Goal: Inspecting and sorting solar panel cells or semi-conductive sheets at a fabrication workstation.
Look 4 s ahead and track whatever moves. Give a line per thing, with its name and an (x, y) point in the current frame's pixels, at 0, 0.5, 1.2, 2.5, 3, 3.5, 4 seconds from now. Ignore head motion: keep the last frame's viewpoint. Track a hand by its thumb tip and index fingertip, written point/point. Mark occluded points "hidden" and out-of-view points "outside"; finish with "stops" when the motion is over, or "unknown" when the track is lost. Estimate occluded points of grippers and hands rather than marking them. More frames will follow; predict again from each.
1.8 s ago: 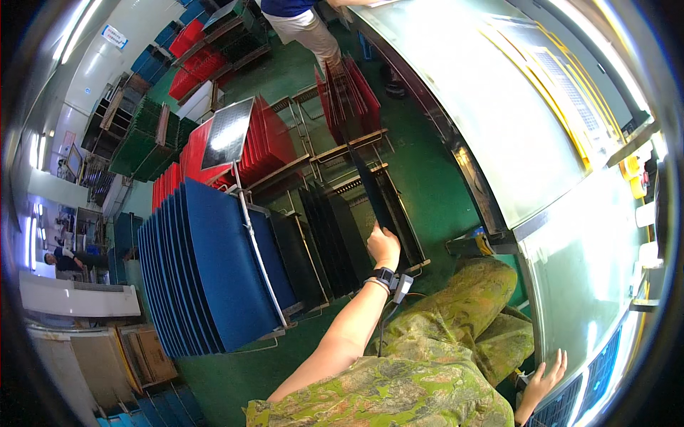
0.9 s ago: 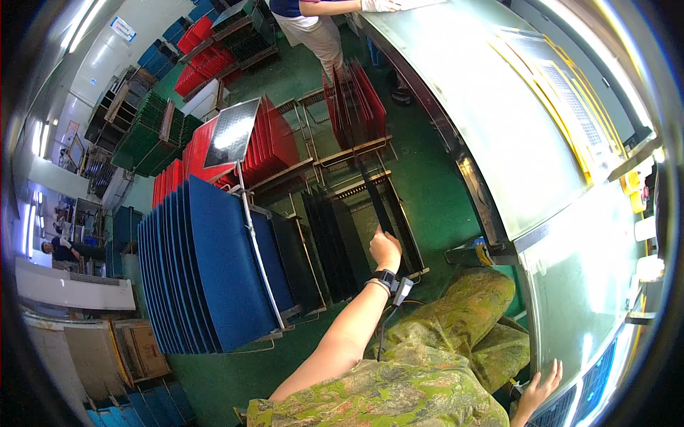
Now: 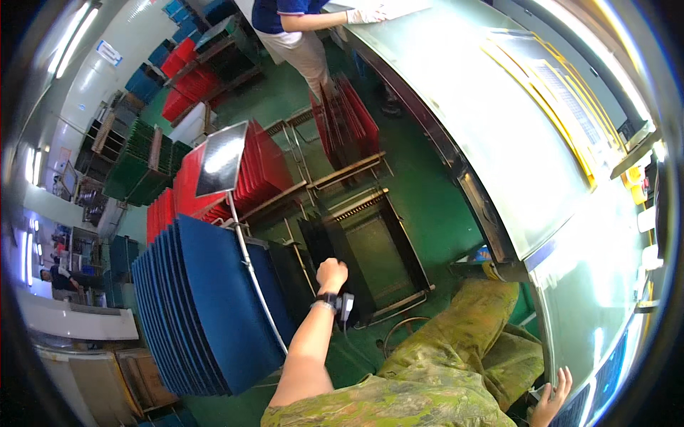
blue coated panel: (325, 243) (299, 285) (571, 288) (600, 314) (573, 316) (574, 305) (591, 319)
black patterned transparent film: (593, 395) (593, 395) (593, 395) (593, 395) (593, 395) (593, 395) (583, 407)
left hand: (339, 263)/(336, 268) (230, 334)/(240, 350) (496, 299)/(498, 306) (527, 325)/(527, 323) (526, 335)/(519, 339) (524, 356)/(508, 364) (565, 391)/(574, 382)
right hand: (549, 383)/(563, 367) (509, 365)/(507, 351) (584, 363)/(585, 350) unknown

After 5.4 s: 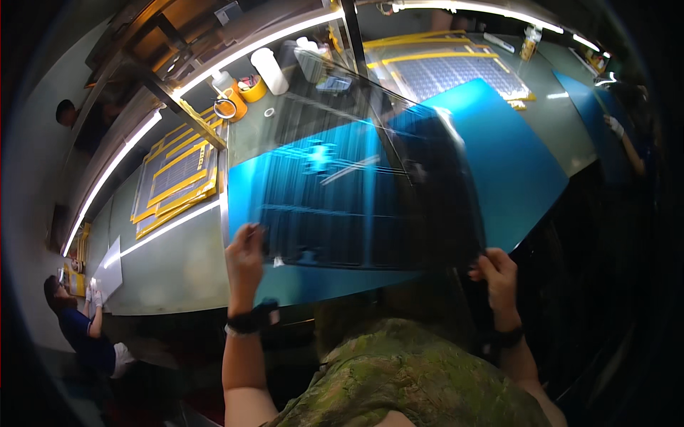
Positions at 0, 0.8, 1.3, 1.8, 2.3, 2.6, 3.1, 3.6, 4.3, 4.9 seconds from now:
blue coated panel: (310, 213) (302, 216) (303, 218) (304, 220) (297, 225) (311, 220) (311, 220) (311, 220) (311, 220) (248, 170)
black patterned transparent film: (363, 181) (306, 218) (302, 221) (302, 222) (300, 226) (313, 221) (314, 220) (320, 224) (311, 221) hidden
left hand: (258, 229)/(258, 226) (242, 302)/(239, 303) (245, 302)/(241, 299) (251, 307)/(241, 298) (247, 310)/(237, 315) (253, 307)/(259, 318) (256, 281)/(233, 256) (253, 205)/(230, 181) (275, 315)/(249, 293) (112, 303)/(110, 272)
right hand: (481, 257)/(480, 256) (422, 271)/(430, 270) (425, 269)/(432, 272) (429, 265)/(436, 268) (415, 263)/(406, 235) (385, 171)/(382, 144) (373, 150)/(370, 122) (376, 151)/(373, 123) (444, 272)/(430, 247) (409, 93)/(403, 96)

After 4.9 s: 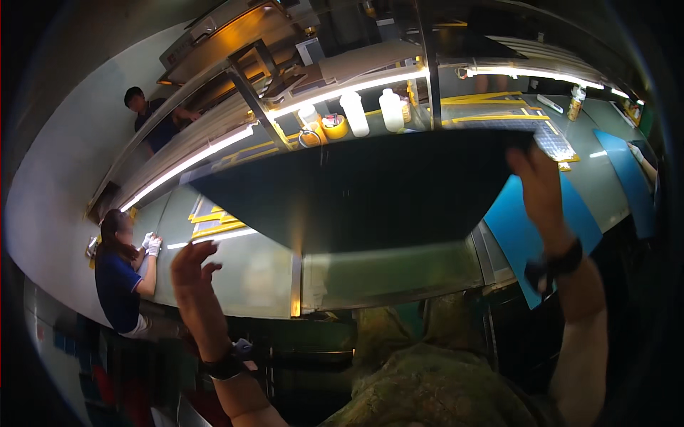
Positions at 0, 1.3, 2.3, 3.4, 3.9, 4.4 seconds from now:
blue coated panel: (363, 192) (390, 264) stops
blue coated panel: (524, 230) (601, 182) (513, 213) (487, 233) (264, 347) outside
black patterned transparent film: hidden hidden (515, 212) (495, 214) (394, 231) (324, 239)
left hand: (198, 274)/(202, 246) (469, 213)/(483, 212) (461, 227)/(502, 232) (464, 244)/(467, 234) (228, 416)/(224, 406) outside
right hand: (504, 155)/(498, 156) (623, 259)/(621, 250) (494, 306)/(503, 290) (508, 282)/(504, 269) unknown

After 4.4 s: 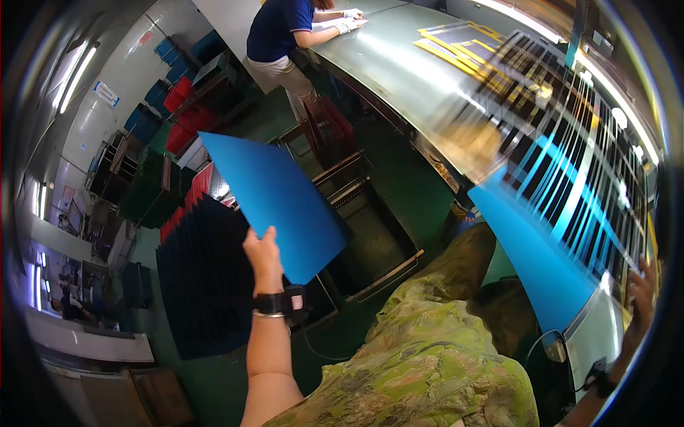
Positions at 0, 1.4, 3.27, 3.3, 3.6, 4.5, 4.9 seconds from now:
blue coated panel: (540, 251) (540, 251) (540, 251) (540, 251) (540, 251) (556, 243) (560, 245)
blue coated panel: (280, 203) (361, 193) hidden hidden hidden hidden hidden
black patterned transparent film: (561, 171) (550, 267) (543, 258) (545, 259) (566, 256) (566, 246) (567, 247)
left hand: (279, 217)/(276, 208) (378, 233)/(371, 223) (456, 237)/(454, 238) (454, 234)/(451, 235) (478, 210)/(476, 210) (474, 201)/(473, 196) (474, 198)/(473, 195)
right hand: (622, 321)/(623, 309) (577, 360)/(578, 344) (531, 376)/(542, 374) (529, 374)/(534, 375) (544, 369)/(546, 364) (536, 365)/(535, 371) (534, 365)/(533, 371)

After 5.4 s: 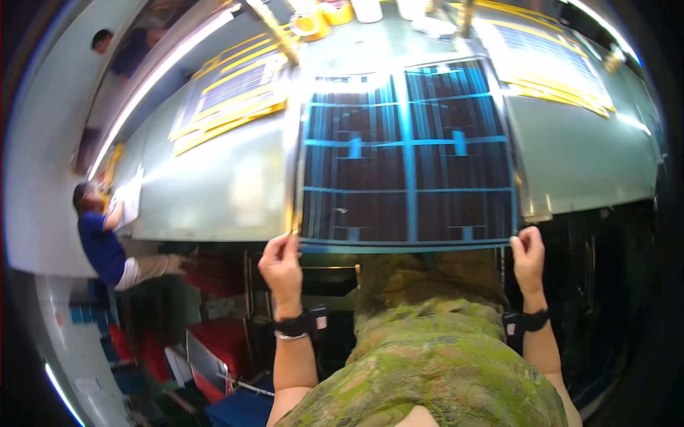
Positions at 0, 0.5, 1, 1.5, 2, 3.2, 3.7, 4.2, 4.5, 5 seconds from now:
blue coated panel: (408, 155) (408, 156) (404, 155) (406, 159) (406, 159) (401, 175) (396, 180) hidden hidden outside
black patterned transparent film: (408, 155) (407, 156) (404, 154) (406, 157) (407, 163) (401, 174) (397, 180) hidden hidden outside
left hand: (295, 237)/(294, 235) (307, 244)/(301, 238) (307, 247)/(313, 257) (307, 252)/(297, 261) (336, 127)/(317, 102) (334, 234)/(313, 202) (311, 275)/(315, 280) (384, 136)/(377, 106) (358, 215)/(340, 167) (356, 229)/(338, 179)
right hand: (515, 239)/(521, 243) (517, 237)/(523, 242) (515, 237)/(516, 210) (479, 110)/(480, 82) (482, 117)/(479, 79) (506, 248)/(497, 241) (510, 247)/(500, 231) unknown

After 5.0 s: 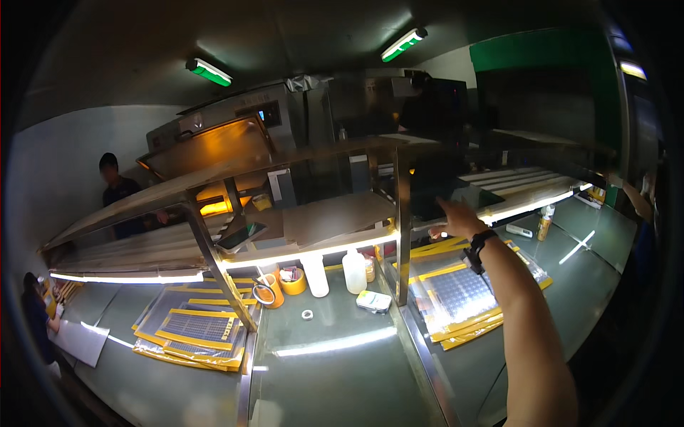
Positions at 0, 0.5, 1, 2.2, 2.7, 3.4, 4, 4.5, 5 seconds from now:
blue panel with grid-patterned film: hidden (452, 198) (460, 197) (476, 335) stops
blue coated panel: hidden hidden hidden hidden hidden hidden (568, 377) (401, 403) (360, 418)
left hand: outside outside outside (237, 415)/(237, 402) (184, 405)/(187, 388) (215, 391)/(225, 374) (248, 414)/(249, 401) outside outside
right hand: (433, 233)/(439, 197) (446, 214)/(442, 201) (490, 229)/(490, 227) outside unknown

